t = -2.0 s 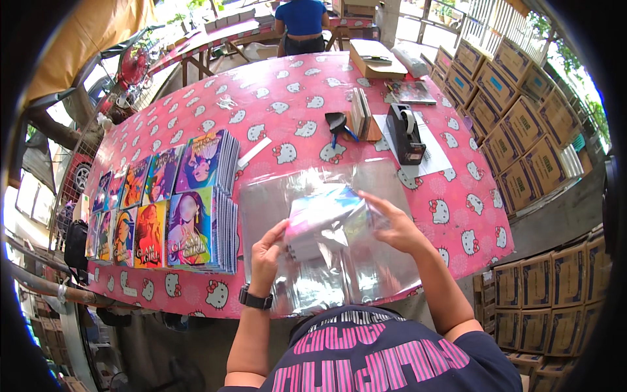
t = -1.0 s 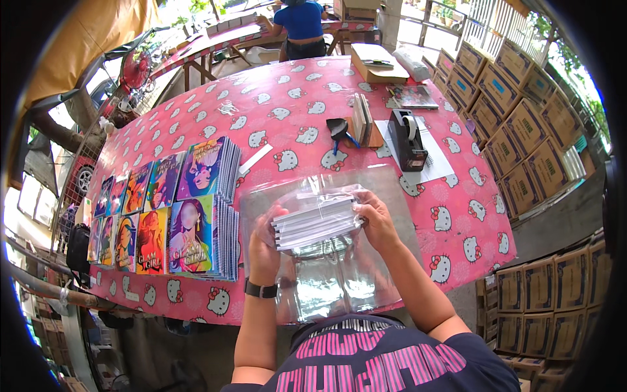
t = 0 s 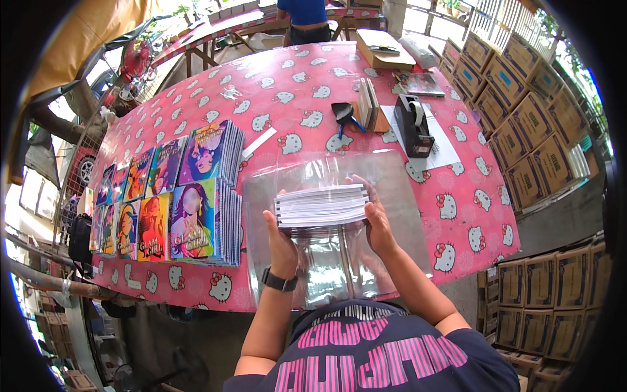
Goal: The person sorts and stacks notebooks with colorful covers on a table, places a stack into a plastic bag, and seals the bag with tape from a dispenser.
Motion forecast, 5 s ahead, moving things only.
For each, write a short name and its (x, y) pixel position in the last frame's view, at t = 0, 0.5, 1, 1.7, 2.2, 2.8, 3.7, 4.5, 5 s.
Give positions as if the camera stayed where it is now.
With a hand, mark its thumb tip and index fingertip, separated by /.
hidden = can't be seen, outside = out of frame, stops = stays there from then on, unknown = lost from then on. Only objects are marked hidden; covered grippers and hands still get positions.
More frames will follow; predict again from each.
stack of spiral notebooks in a clear plastic bag: (321, 209) (320, 208) (323, 211) (318, 209) (315, 211) (319, 210) (334, 207) (331, 206) (321, 208)
left hand: (265, 212)/(285, 194) (284, 205)/(276, 182) (303, 217)/(298, 209) (296, 241)/(282, 207) (307, 253)/(296, 208) (317, 260)/(317, 205) (312, 268)/(316, 211) (313, 268)/(325, 214) (321, 261)/(331, 213)
right hand: (368, 205)/(358, 181) (357, 190)/(360, 151) (410, 160)/(401, 164) (357, 231)/(343, 201) (365, 239)/(331, 214) (357, 251)/(320, 225) (422, 132)/(424, 135) (344, 162)/(349, 173) (319, 205)/(335, 195)

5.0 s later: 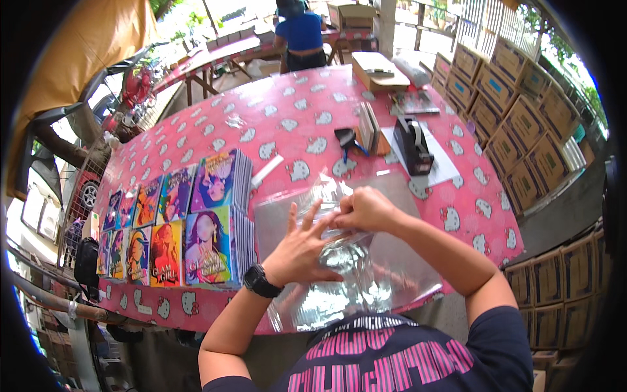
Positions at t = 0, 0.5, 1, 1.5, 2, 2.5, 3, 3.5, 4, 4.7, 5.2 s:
stack of spiral notebooks in a clear plastic bag: (335, 229) (334, 223) (336, 229) (339, 236) (334, 232) (341, 227) (340, 230) (338, 228) (338, 234) (359, 214) (351, 240)
left hand: (338, 280)/(344, 234) (323, 263)/(327, 225) (317, 259)/(282, 198) (328, 247)/(330, 227) (327, 232)/(315, 221) (329, 219)/(317, 207) (378, 261)/(353, 220) (381, 264)/(360, 217) (376, 264)/(360, 217) (322, 251)/(293, 214) (318, 206)/(311, 190)
right hand: (333, 228)/(347, 217) (360, 232)/(366, 209) (348, 192)/(345, 173) (358, 251)/(342, 216) (345, 235)/(352, 227) (327, 214)/(336, 212) (419, 150)/(422, 151) (425, 171)/(423, 175) (331, 225)/(347, 222) (379, 229)/(374, 200) (382, 207)/(380, 186)

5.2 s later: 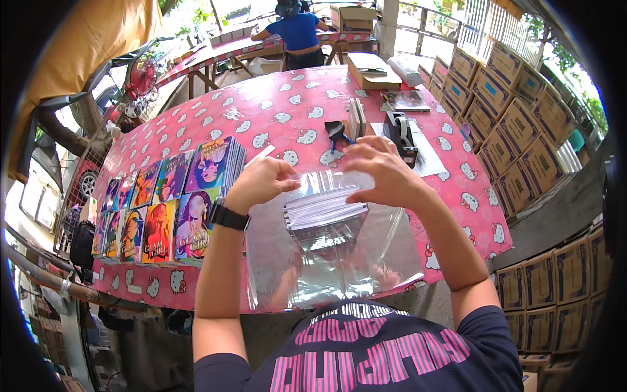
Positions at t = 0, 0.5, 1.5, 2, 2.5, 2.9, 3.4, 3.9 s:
left hand: (297, 182)/(292, 169) (308, 150)/(299, 138) (312, 259)/(307, 217) (320, 258)/(328, 214) (319, 256)/(331, 214) (316, 260)/(332, 215) (317, 261)/(330, 217) (324, 205)/(306, 177)
right hand: (356, 184)/(353, 164) (384, 206)/(384, 195) (366, 246)/(331, 225) (403, 139)/(403, 137) (411, 162)/(412, 165) (349, 190)/(355, 198) (341, 206)/(356, 190) (321, 223)/(331, 217)

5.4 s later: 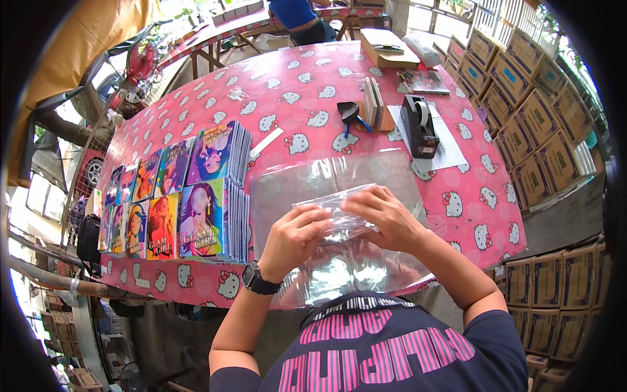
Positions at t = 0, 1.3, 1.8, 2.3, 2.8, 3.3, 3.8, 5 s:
stack of spiral notebooks in a clear plastic bag: (336, 214) (329, 214) (342, 215) (335, 202) (335, 191) (335, 208) stops
left hand: (326, 235)/(332, 217) (331, 219)/(327, 211) (324, 220)/(327, 211) (329, 202)/(324, 183) (325, 200)/(323, 196) (330, 244)/(308, 221) (329, 246)/(301, 227) (320, 223)/(304, 219)
right hand: (359, 227)/(351, 215) (335, 213)/(337, 204) (360, 217)/(361, 213) (349, 206)/(356, 185) (344, 196)/(346, 193) (341, 239)/(351, 227) (429, 134)/(432, 138) (344, 214)/(360, 181)

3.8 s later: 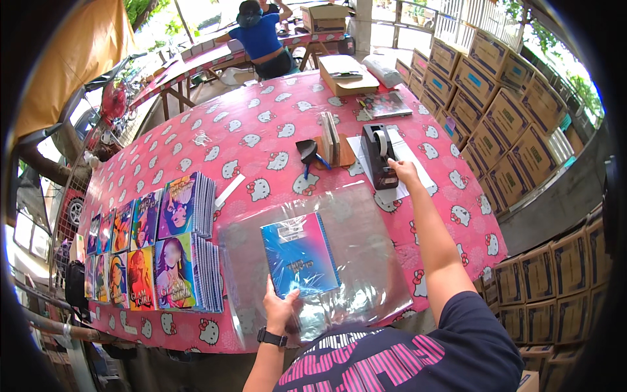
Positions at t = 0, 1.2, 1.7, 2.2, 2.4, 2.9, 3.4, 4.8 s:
stack of spiral notebooks in a clear plastic bag: (299, 256) (301, 255) (332, 249) (424, 226) (465, 215) (447, 152) (435, 148) (435, 148)
left hand: (297, 290)/(269, 273) (286, 270)/(272, 265) (306, 273)/(308, 246) (321, 266)/(317, 246) (315, 266)/(309, 251) (335, 273)/(323, 255) (339, 269)/(326, 252) (289, 295)/(283, 279)
right hand: (390, 161)/(393, 164) (308, 258)/(321, 222) (398, 231)/(367, 228) (449, 249)/(443, 241) (478, 237)/(478, 231) (459, 164)/(465, 162) (417, 195)/(425, 181) (376, 249)/(381, 238)

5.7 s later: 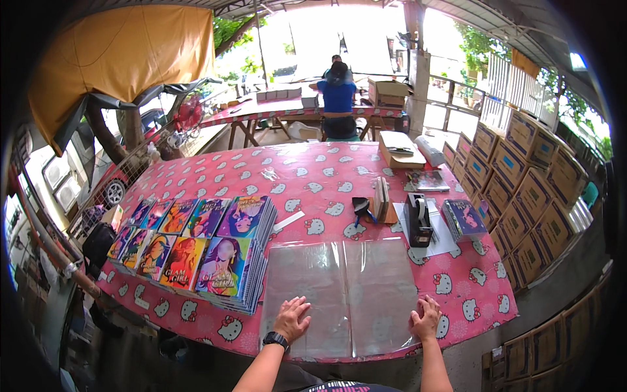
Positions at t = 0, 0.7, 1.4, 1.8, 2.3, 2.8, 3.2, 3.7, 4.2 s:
right hand: (413, 314)/(421, 301) (407, 303)/(420, 286) (333, 295)/(340, 277) (337, 295)/(345, 276) (331, 303)/(342, 282) (327, 302)/(338, 281) (324, 301)/(335, 282) (321, 301)/(332, 281) unknown

